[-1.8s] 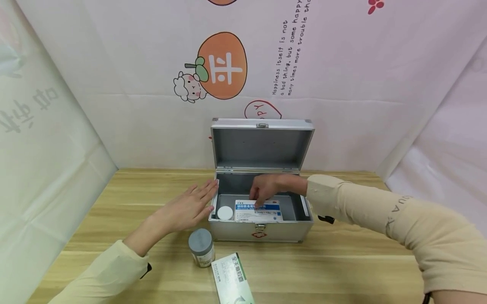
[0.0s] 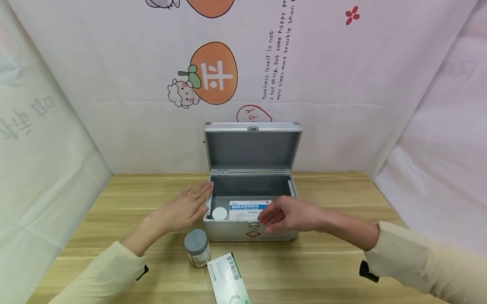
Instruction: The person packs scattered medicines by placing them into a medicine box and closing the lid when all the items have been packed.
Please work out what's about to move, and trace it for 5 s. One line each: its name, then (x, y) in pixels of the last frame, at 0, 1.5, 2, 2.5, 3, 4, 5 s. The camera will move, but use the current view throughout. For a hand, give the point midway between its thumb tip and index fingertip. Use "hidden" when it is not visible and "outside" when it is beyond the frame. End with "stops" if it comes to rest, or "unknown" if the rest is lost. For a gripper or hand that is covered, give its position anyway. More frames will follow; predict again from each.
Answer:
right hand: (267, 227) (249, 266) (241, 270) (235, 269) (238, 272) (237, 269) (233, 278)

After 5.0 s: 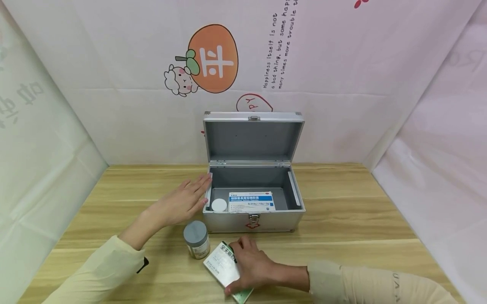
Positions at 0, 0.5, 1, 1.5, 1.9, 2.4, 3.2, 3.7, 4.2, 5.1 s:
green and white medicine carton: (231, 272) (229, 268) (236, 260) (241, 255) (245, 254) (249, 249) (258, 238) (264, 226) (265, 214) (262, 195)
right hand: (232, 270) (236, 268) (238, 257) (245, 253) (250, 251) (253, 242) (262, 231) (268, 222) (267, 209) (265, 192)

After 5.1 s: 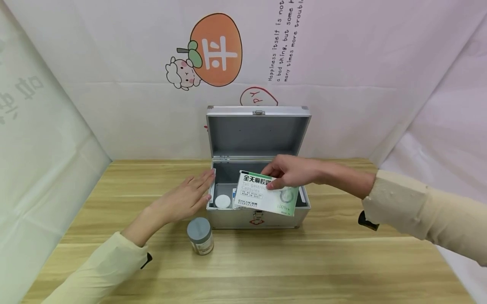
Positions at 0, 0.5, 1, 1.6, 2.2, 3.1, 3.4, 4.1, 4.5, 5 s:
green and white medicine carton: (267, 193) (264, 186) (260, 185) (257, 192) (255, 194) stops
right hand: (270, 189) (266, 183) (262, 182) (258, 189) (255, 190) (254, 183) (256, 182) (258, 206) (257, 221) (243, 236)

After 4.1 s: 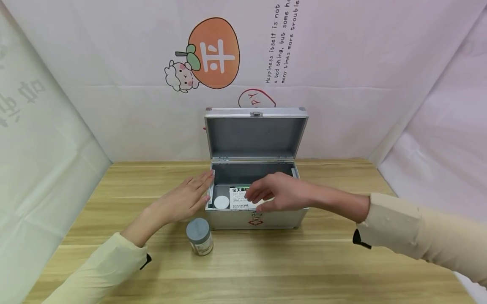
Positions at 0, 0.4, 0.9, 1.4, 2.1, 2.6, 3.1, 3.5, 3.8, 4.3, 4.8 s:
pill bottle with gray cap: (200, 236) (200, 236) (200, 236) (200, 236) (200, 236) (200, 237) (203, 240) (209, 242) (215, 241) (227, 237) (239, 230)
right hand: (256, 206) (254, 221) (241, 236) (228, 238) (211, 237) (203, 239) (206, 240) (212, 244) (217, 245) (228, 241) (241, 234)

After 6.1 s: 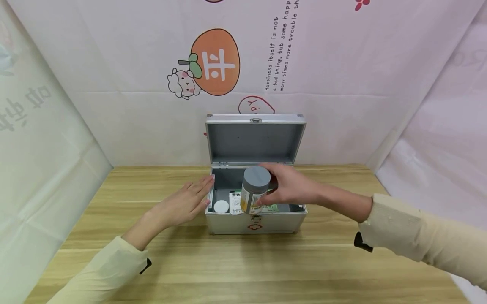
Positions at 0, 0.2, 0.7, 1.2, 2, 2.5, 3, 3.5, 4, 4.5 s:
pill bottle with gray cap: (254, 190) (253, 183) (244, 172) (234, 168) (226, 171) (224, 179) (221, 184) (222, 186) stops
right hand: (257, 193) (258, 186) (248, 174) (239, 169) (230, 169) (229, 177) (228, 183) (227, 183) (236, 174) (253, 168)

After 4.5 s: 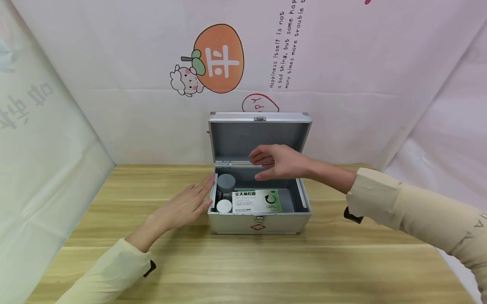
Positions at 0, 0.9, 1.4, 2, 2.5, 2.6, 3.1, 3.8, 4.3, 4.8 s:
left hand: (218, 190) (215, 180) (209, 162) (209, 151) (215, 148) (215, 146) (217, 144) (217, 147) (217, 148) (216, 152)
right hand: (257, 168) (294, 162) (318, 148) (317, 144) (308, 148) (308, 148) (306, 148) (309, 149) (310, 151) (310, 153)

